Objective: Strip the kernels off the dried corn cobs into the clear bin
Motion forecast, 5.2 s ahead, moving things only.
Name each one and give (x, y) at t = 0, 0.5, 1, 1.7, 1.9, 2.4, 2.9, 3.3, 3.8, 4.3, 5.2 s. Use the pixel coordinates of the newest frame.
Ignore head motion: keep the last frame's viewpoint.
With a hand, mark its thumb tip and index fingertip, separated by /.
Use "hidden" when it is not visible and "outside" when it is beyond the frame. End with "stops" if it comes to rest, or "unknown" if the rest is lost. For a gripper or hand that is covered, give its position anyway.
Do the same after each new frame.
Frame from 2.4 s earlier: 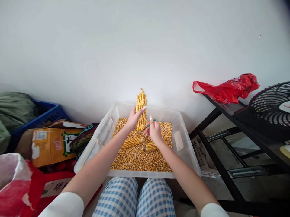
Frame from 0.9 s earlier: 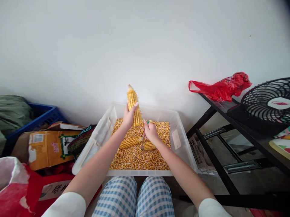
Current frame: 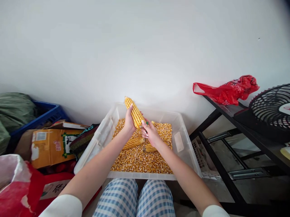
dried yellow corn cob: (135, 113) (135, 113) (133, 109) (133, 109) (133, 109) (133, 108) (134, 109) (134, 109) (141, 116) (145, 118) (133, 111)
small green-handled metal tool: (146, 130) (155, 125) (150, 120) (149, 121) (150, 121) (149, 121) (147, 123) (147, 123) (145, 132) (146, 132) (144, 128)
left hand: (132, 106)/(138, 109) (131, 106)/(137, 108) (133, 103)/(137, 107) (133, 104)/(137, 107) (133, 104)/(137, 107) (133, 104)/(137, 107) (136, 106)/(136, 106) (138, 107)/(137, 106) (146, 117)/(144, 115) (150, 122)/(147, 119) (138, 107)/(137, 109)
right hand: (144, 123)/(142, 120) (160, 115)/(153, 119) (152, 119)/(149, 119) (152, 120)/(149, 120) (153, 120)/(149, 120) (151, 121)/(148, 121) (148, 123)/(146, 123) (148, 123)/(145, 123) (143, 131)/(143, 136) (144, 133)/(146, 138) (145, 129)/(142, 129)

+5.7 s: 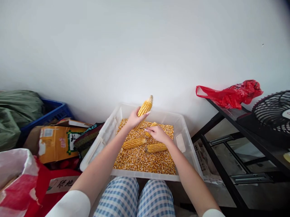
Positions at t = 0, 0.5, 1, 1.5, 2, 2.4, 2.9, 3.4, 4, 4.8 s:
dried yellow corn cob: (142, 113) (140, 111) (137, 110) (136, 110) (136, 110) (136, 111) (137, 111) (137, 110) (139, 111) (144, 116)
left hand: (148, 114)/(146, 112) (145, 110)/(143, 110) (139, 105)/(140, 108) (138, 105)/(140, 108) (139, 105)/(139, 108) (139, 106)/(140, 108) (140, 106)/(140, 108) (140, 106)/(140, 108) (143, 110)/(143, 110) (150, 119)/(148, 117)
right hand: (147, 131)/(143, 131) (148, 129)/(145, 129) (149, 127)/(145, 126) (149, 126)/(145, 125) (149, 127)/(145, 124) (149, 126)/(145, 125) (148, 127)/(145, 127) (148, 127)/(145, 127) (146, 129)/(144, 130) (146, 131)/(144, 133)

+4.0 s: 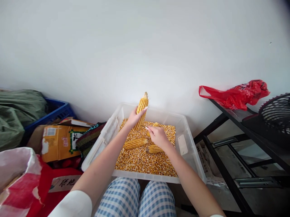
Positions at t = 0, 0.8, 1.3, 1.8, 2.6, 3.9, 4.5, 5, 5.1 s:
dried yellow corn cob: (141, 112) (146, 116) (143, 113) (149, 117) (154, 122) hidden (151, 122) (146, 116) (144, 115)
small green-handled metal tool: (147, 128) (148, 131) (149, 128) (149, 132) (148, 136) (149, 126) (150, 131) (151, 129) (151, 128)
left hand: (146, 110)/(145, 110) (152, 119)/(151, 117) (148, 112)/(147, 111) (154, 121)/(152, 119) (158, 127)/(155, 124) unknown
right hand: (148, 129)/(146, 130) (148, 131)/(146, 134) (150, 129)/(149, 134) (149, 132)/(149, 137) (146, 137)/(147, 140) (150, 128)/(147, 130) (150, 132)/(149, 135) (151, 130)/(150, 134) (152, 129)/(150, 132)

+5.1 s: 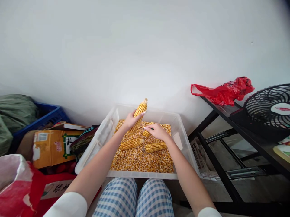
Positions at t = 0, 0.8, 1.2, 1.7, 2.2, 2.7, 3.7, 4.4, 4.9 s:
dried yellow corn cob: (138, 115) (142, 118) (147, 121) (136, 115) (140, 118) (144, 121) (139, 115) stops
small green-handled metal tool: (145, 128) (144, 130) (143, 135) (146, 123) (145, 126) (145, 130) (146, 126) (149, 122) (148, 123)
left hand: (143, 114)/(142, 113) (147, 119)/(146, 117) (151, 125)/(148, 122) (138, 110)/(141, 113) unknown
right hand: (146, 128)/(145, 132) (144, 130)/(144, 135) (142, 135)/(142, 138) (147, 125)/(143, 123) (145, 126)/(142, 126) (145, 130)/(147, 135) (147, 126)/(144, 129) (150, 123)/(146, 123) (149, 123)/(145, 122)

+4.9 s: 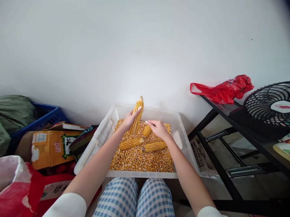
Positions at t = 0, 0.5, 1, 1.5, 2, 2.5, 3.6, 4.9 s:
dried yellow corn cob: (136, 116) (137, 116) (138, 116) (143, 122) (138, 117) (138, 116) (142, 119) (145, 124)
small green-handled metal tool: (147, 122) (147, 122) (145, 125) (146, 128) (144, 131) (145, 128) (144, 128) (146, 130)
left hand: (140, 110)/(142, 111) (140, 110)/(142, 112) (143, 115)/(141, 115) (145, 126)/(143, 124) (144, 118)/(142, 117) (143, 114)/(143, 114) (146, 123)/(144, 122) (147, 128)/(144, 124)
right hand: (148, 123)/(144, 122) (148, 123)/(144, 122) (146, 125)/(143, 127) (146, 129)/(146, 133) (144, 132)/(147, 137) (145, 128)/(145, 131) (145, 129)/(147, 135) (144, 131)/(142, 130)

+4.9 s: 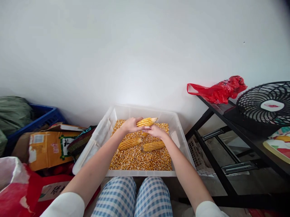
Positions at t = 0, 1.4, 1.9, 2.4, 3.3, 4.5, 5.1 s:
dried yellow corn cob: (143, 124) hidden (133, 123) (134, 122) (135, 121) stops
small green-handled metal tool: (144, 130) (138, 123) (139, 126) (143, 122) (143, 121) (142, 125) (141, 130)
right hand: (142, 131)/(140, 130) (140, 126)/(139, 125) (140, 127)/(141, 126) (145, 124)/(145, 125) (145, 123)/(143, 125) (143, 127)/(141, 129) (142, 130)/(144, 135)

